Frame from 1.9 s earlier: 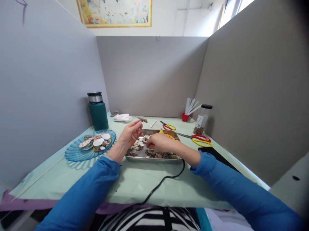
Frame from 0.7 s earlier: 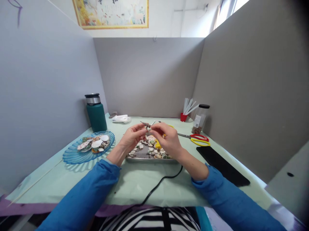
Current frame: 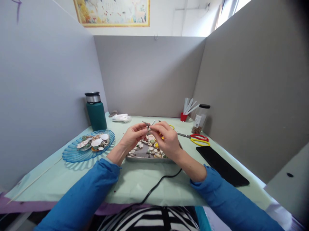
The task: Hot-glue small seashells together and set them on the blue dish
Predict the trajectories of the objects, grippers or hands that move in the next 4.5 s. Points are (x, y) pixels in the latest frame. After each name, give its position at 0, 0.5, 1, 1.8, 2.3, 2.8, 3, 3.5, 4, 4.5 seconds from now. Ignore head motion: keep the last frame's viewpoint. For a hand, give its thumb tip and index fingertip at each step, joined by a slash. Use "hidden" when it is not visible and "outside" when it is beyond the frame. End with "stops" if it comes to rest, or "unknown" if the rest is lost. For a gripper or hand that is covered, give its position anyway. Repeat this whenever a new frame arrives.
brown ribbed seashell: (146, 123) (147, 124) (148, 124) (148, 123) (150, 125) (151, 126) stops
right hand: (154, 132)/(149, 129) (154, 131)/(151, 130) (154, 132)/(151, 131) (154, 131)/(153, 130) (156, 129)/(154, 127) (156, 129)/(154, 128) (156, 129)/(155, 129) (157, 129)/(155, 130) (157, 129)/(156, 132) (156, 130)/(155, 133)

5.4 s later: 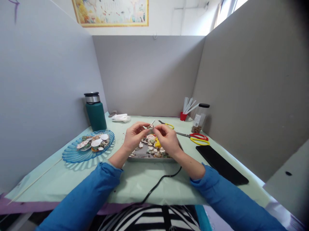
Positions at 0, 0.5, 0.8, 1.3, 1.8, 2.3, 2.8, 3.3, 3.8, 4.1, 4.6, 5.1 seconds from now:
brown ribbed seashell: (150, 126) (152, 127) (151, 127) (150, 127) (150, 128) (103, 130) hidden hidden hidden hidden hidden hidden
small gray-white seashell: (152, 130) (152, 129) (152, 130) (151, 130) (150, 132) (103, 132) hidden hidden hidden hidden hidden hidden
yellow hot glue gun: (157, 143) (157, 143) (157, 143) (157, 143) (157, 143) (157, 143) (157, 143) (157, 143) (161, 139) (160, 140) (161, 140) (163, 127)
left hand: (150, 130)/(150, 126) (150, 129)/(148, 129) (149, 129)/(148, 129) (149, 128)/(147, 130) (148, 129)/(147, 130) (103, 128)/(103, 129) (89, 121)/(91, 122) (137, 130)/(137, 132) (139, 147)/(142, 147) (138, 142)/(142, 142) (142, 148)/(146, 146) (141, 140)/(146, 139)
right hand: (155, 130)/(154, 132) (156, 128)/(155, 130) (156, 129)/(154, 131) (156, 130)/(153, 132) (155, 131)/(153, 131) (155, 133)/(152, 133) (154, 134)/(152, 134) (161, 145)/(161, 141) (167, 144)/(165, 140) (166, 146)/(165, 140) (164, 146)/(166, 140) (163, 127)/(162, 131)

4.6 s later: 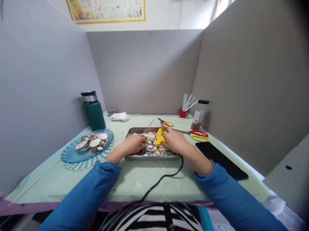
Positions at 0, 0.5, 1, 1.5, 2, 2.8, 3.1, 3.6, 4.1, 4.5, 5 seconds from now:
yellow hot glue gun: (160, 137) (162, 124) (164, 122) (162, 124) (162, 123) (163, 121) (163, 120) (163, 120) (165, 119) (160, 123) (161, 122)
flat white seashell: hidden hidden hidden hidden (144, 136) (151, 133) (150, 129) (151, 130) (152, 133) (151, 133) (150, 130)
left hand: (142, 146)/(146, 144) (141, 138)/(146, 137) (145, 134)/(144, 133) (138, 143)/(140, 143) (146, 138)/(146, 138) (152, 135)/(151, 135) (149, 130)/(147, 131) (150, 133)/(150, 133) (152, 136)/(152, 134) (153, 136)/(151, 135) (151, 132)/(148, 131)
right hand: (164, 143)/(165, 137) (162, 124)/(161, 129) (158, 127)/(159, 127) (156, 130)/(158, 130) (154, 132)/(156, 130) (155, 132)/(156, 130) (155, 130)/(157, 129) (156, 129)/(157, 128) (156, 130)/(158, 126) (152, 134)/(154, 129) (152, 133)/(154, 128)

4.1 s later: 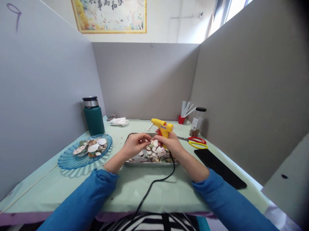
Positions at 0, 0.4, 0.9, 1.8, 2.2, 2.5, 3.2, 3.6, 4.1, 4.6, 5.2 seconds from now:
yellow hot glue gun: (164, 126) (160, 130) (160, 129) (162, 127) (159, 131) (155, 135) (154, 135) (153, 138) stops
flat white seashell: (151, 139) (150, 140) (149, 136) (151, 135) (143, 130) (140, 128) (139, 127) (139, 128) stops
left hand: (151, 142)/(151, 141) (152, 143)/(150, 141) (150, 138)/(147, 137) (150, 138)/(149, 138) (140, 130)/(140, 130) stops
right hand: (155, 136)/(157, 132) (151, 140)/(153, 135) (151, 139)/(153, 134) (154, 137)/(155, 131) (154, 137)/(155, 136) (153, 142)/(154, 141) (156, 143)/(152, 138) stops

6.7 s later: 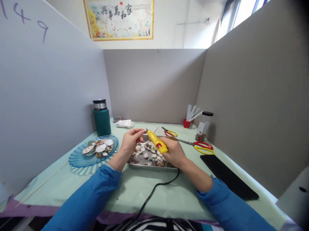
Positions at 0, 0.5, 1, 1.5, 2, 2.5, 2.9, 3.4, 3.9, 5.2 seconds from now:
yellow hot glue gun: (157, 141) (157, 142) (157, 143) (157, 143) (157, 142) (157, 141) (160, 139) (164, 135) (164, 136) (159, 141)
right hand: (162, 149)/(156, 144) (162, 149)/(156, 144) (162, 149)/(156, 144) (162, 150)/(156, 144) (162, 149)/(156, 143) (162, 149)/(156, 143) (159, 145)/(158, 143) (159, 144)/(158, 143) (160, 145)/(160, 144) (161, 147)/(158, 145)

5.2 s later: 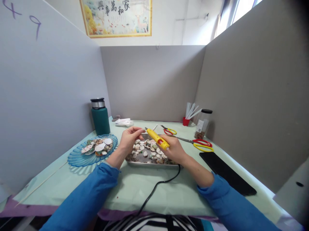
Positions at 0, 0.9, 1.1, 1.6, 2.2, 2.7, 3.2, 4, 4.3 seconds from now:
yellow hot glue gun: (158, 139) (156, 141) (157, 140) (156, 142) (155, 142) (158, 140) (156, 151) (158, 154) (158, 154)
round white seashell: hidden hidden hidden hidden hidden hidden hidden (161, 146) (163, 136)
right hand: (160, 145)/(158, 143) (161, 148)/(156, 141) (162, 147)/(156, 140) (161, 147)/(156, 141) (161, 148)/(156, 141) (164, 147)/(159, 143) (158, 154)/(154, 145) (166, 149)/(165, 150) (165, 134)/(165, 138)

